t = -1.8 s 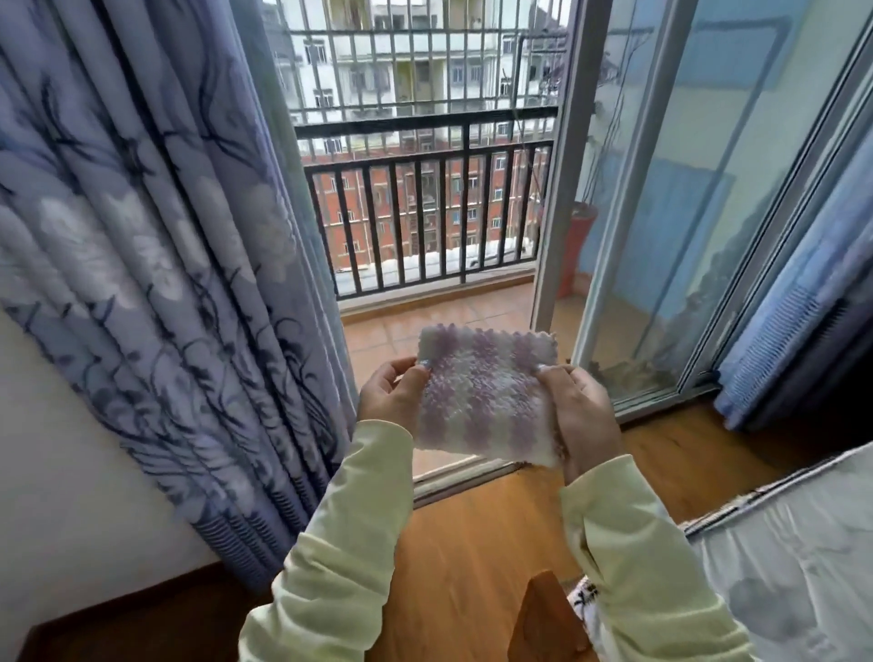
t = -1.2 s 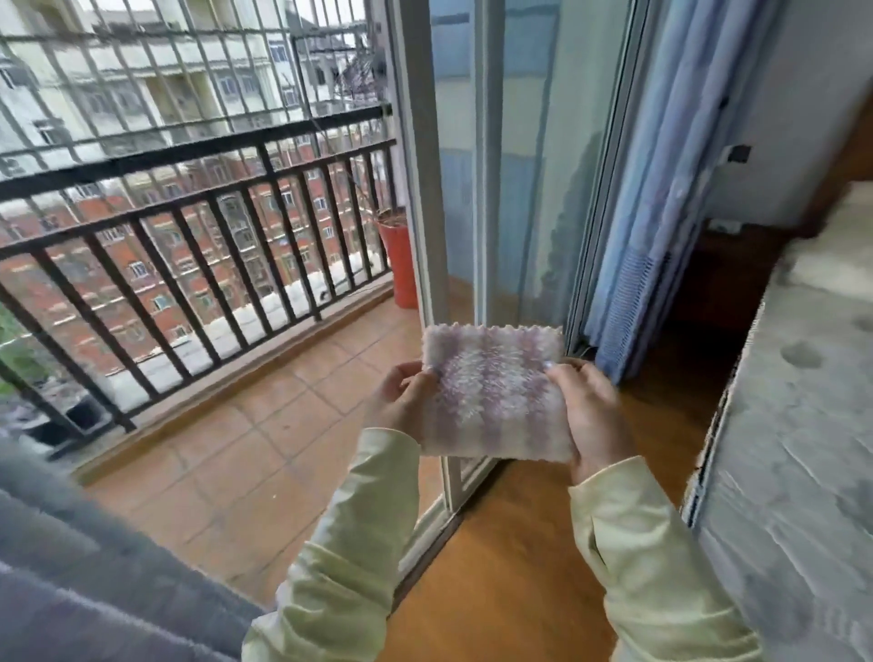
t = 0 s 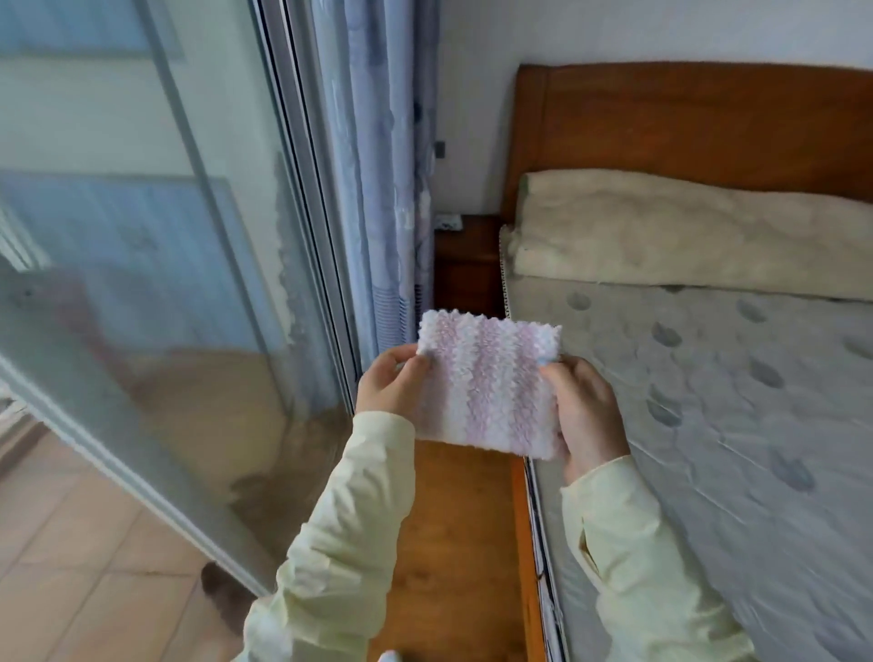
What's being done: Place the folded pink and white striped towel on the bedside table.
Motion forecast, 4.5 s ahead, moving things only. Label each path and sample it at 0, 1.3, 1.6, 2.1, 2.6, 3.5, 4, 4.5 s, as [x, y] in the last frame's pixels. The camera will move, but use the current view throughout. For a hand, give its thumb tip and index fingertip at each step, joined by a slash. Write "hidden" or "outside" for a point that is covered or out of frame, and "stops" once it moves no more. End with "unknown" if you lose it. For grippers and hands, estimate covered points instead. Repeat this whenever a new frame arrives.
pink and white striped towel: [487, 382] [509, 148] [510, 144] [492, 137] [486, 158] [468, 236] stops
left hand: [422, 349]/[426, 347] [485, 143]/[486, 143] [486, 140]/[485, 145] [475, 135]/[474, 139] [469, 158]/[468, 163] [458, 237]/[456, 237] [459, 219]/[455, 218] [470, 132]/[478, 129]
right hand: [540, 361]/[531, 362] [529, 147]/[527, 148] [528, 141]/[526, 142] [508, 133]/[508, 139] [500, 157]/[504, 160] [477, 241]/[481, 236] [479, 226]/[482, 220] [504, 136]/[506, 129]

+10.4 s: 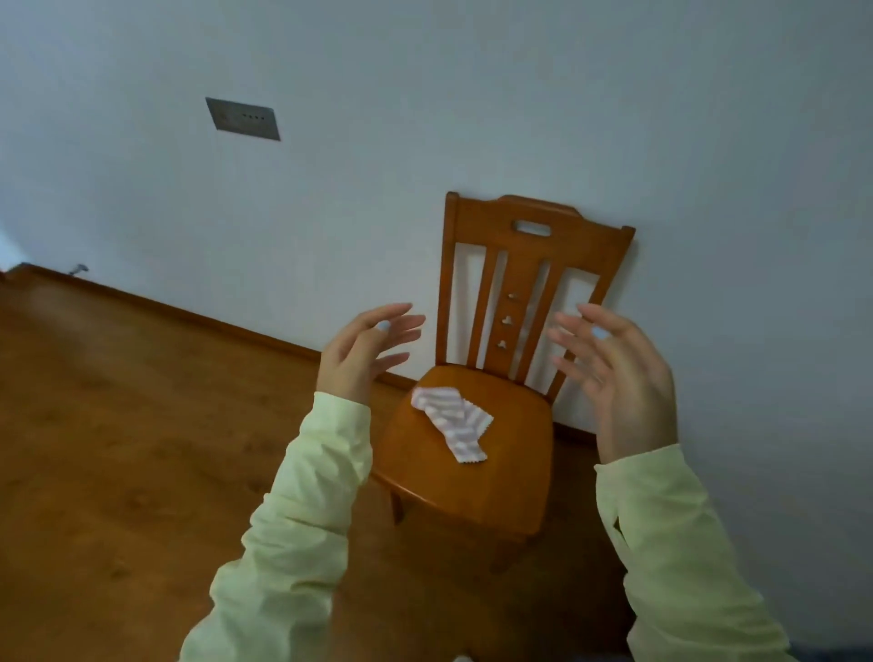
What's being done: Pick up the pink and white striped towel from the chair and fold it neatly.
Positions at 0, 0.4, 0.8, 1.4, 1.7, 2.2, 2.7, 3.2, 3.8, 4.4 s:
pink and white striped towel: [454, 419] [454, 419] [454, 419] [452, 422] [457, 425] [457, 426] [465, 423] [467, 411] [470, 412] [470, 403]
left hand: [386, 319]/[412, 305] [429, 321]/[450, 309] [432, 378]/[442, 370] [441, 414]/[434, 410] [452, 411]/[453, 410] [444, 407]/[447, 408] [454, 396]/[454, 398] [442, 383]/[438, 378] [433, 383]/[433, 379] [436, 371]/[440, 377]
right hand: [594, 325]/[576, 303] [545, 305]/[544, 307] [497, 383]/[495, 372] [466, 419]/[464, 410] [466, 415]/[469, 410] [464, 411]/[461, 406] [479, 407]/[476, 401] [506, 408]/[508, 412] [505, 412]/[509, 406] [513, 404]/[507, 403]

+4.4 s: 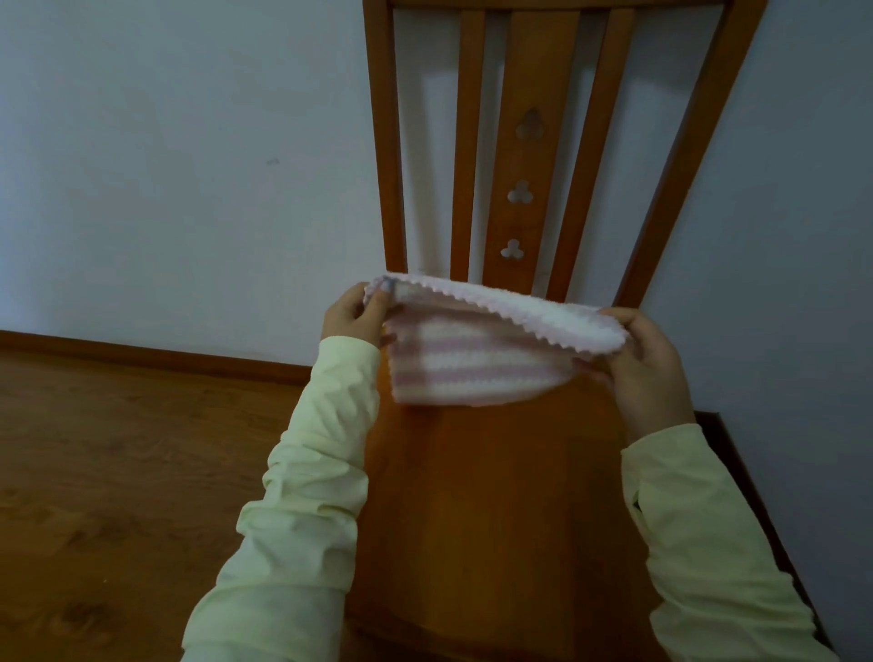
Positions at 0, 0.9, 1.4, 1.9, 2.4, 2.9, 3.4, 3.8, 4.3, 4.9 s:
pink and white striped towel: [484, 341] [494, 424] [478, 438] [473, 439] [475, 434] [486, 433] [488, 432] [482, 437] [473, 438] [475, 398]
left hand: [389, 280]/[401, 289] [433, 410]/[412, 426] [400, 411]/[385, 403] [374, 405]/[365, 396] [391, 391]/[373, 371] [473, 421]/[466, 385] [478, 425]/[462, 383] [452, 425]/[444, 389] [447, 408]/[419, 383] [438, 374]/[454, 366]
right hand: [595, 321]/[582, 318] [603, 415]/[595, 421] [576, 400]/[568, 390] [573, 406]/[576, 386] [565, 416]/[568, 392] [503, 420]/[505, 386] [497, 416]/[509, 377] [504, 425]/[513, 386] [510, 458]/[486, 419] [473, 437]/[479, 409]

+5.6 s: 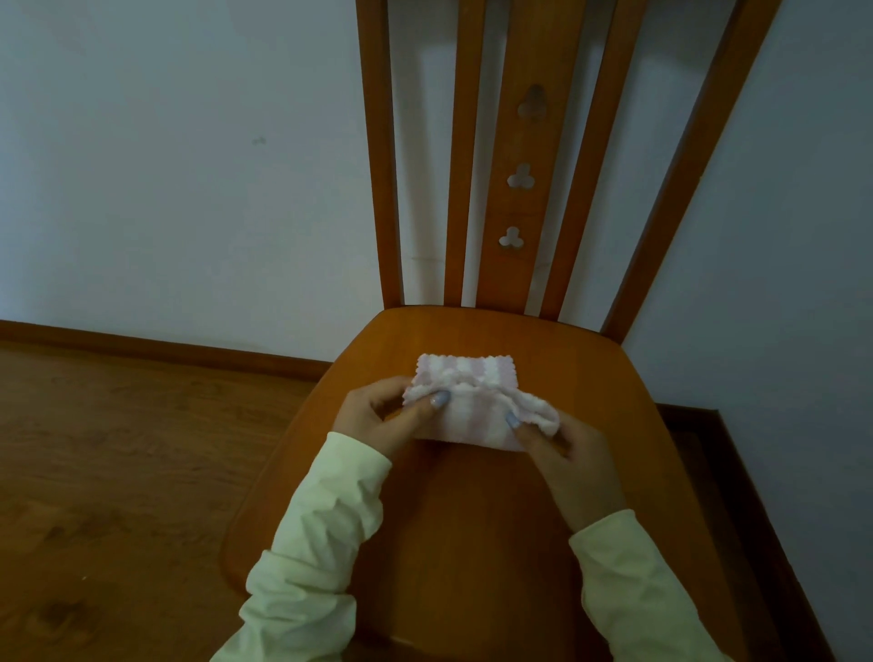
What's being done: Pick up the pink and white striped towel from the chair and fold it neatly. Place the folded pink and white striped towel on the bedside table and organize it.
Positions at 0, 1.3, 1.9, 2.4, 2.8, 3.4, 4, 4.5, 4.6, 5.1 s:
pink and white striped towel: [473, 403] [457, 430] [456, 430] [453, 427] [458, 426] [454, 427] [455, 429] [470, 439] [475, 440] [490, 261]
left hand: [448, 401]/[457, 396] [435, 415]/[420, 393] [421, 419]/[416, 373] [413, 408]/[414, 387] [436, 396]/[422, 358] [457, 415]/[443, 374] [420, 403]/[396, 371] [420, 381]/[416, 365] [422, 378]/[420, 362] [396, 178]/[378, 179]
right hand: [505, 418]/[503, 424] [479, 460]/[484, 443] [495, 424]/[495, 374] [493, 422]/[482, 381] [491, 410]/[490, 363] [467, 420]/[472, 375] [480, 408]/[502, 359] [501, 394]/[499, 384] [508, 382]/[498, 384] [558, 145]/[544, 144]

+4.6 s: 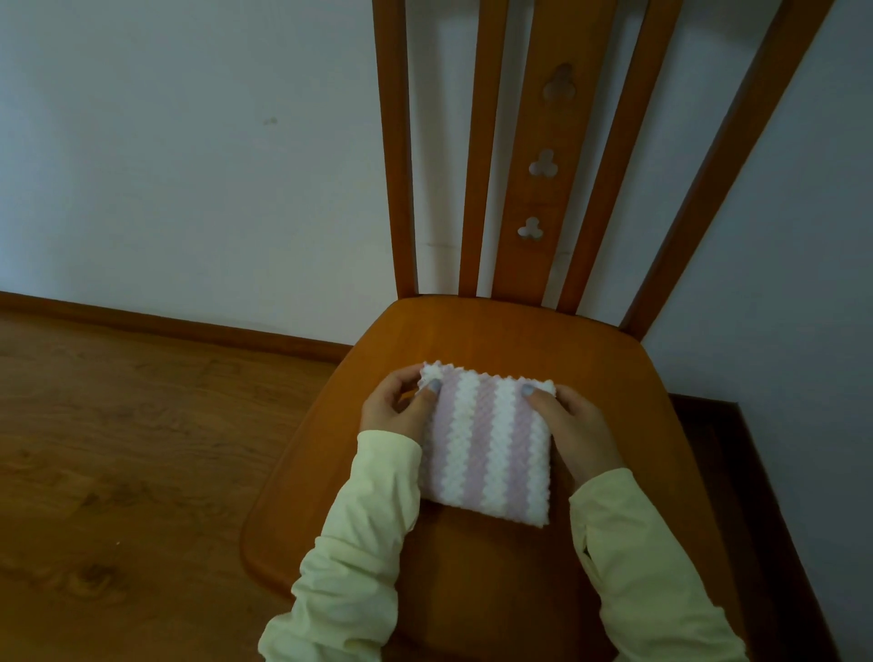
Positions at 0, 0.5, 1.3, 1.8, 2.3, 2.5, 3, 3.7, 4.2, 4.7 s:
pink and white striped towel: [487, 444] [508, 288] hidden hidden hidden hidden hidden hidden hidden hidden
left hand: [435, 380]/[434, 363] [411, 194]/[392, 188] unknown
right hand: [522, 386]/[512, 388] [588, 163]/[572, 160] unknown

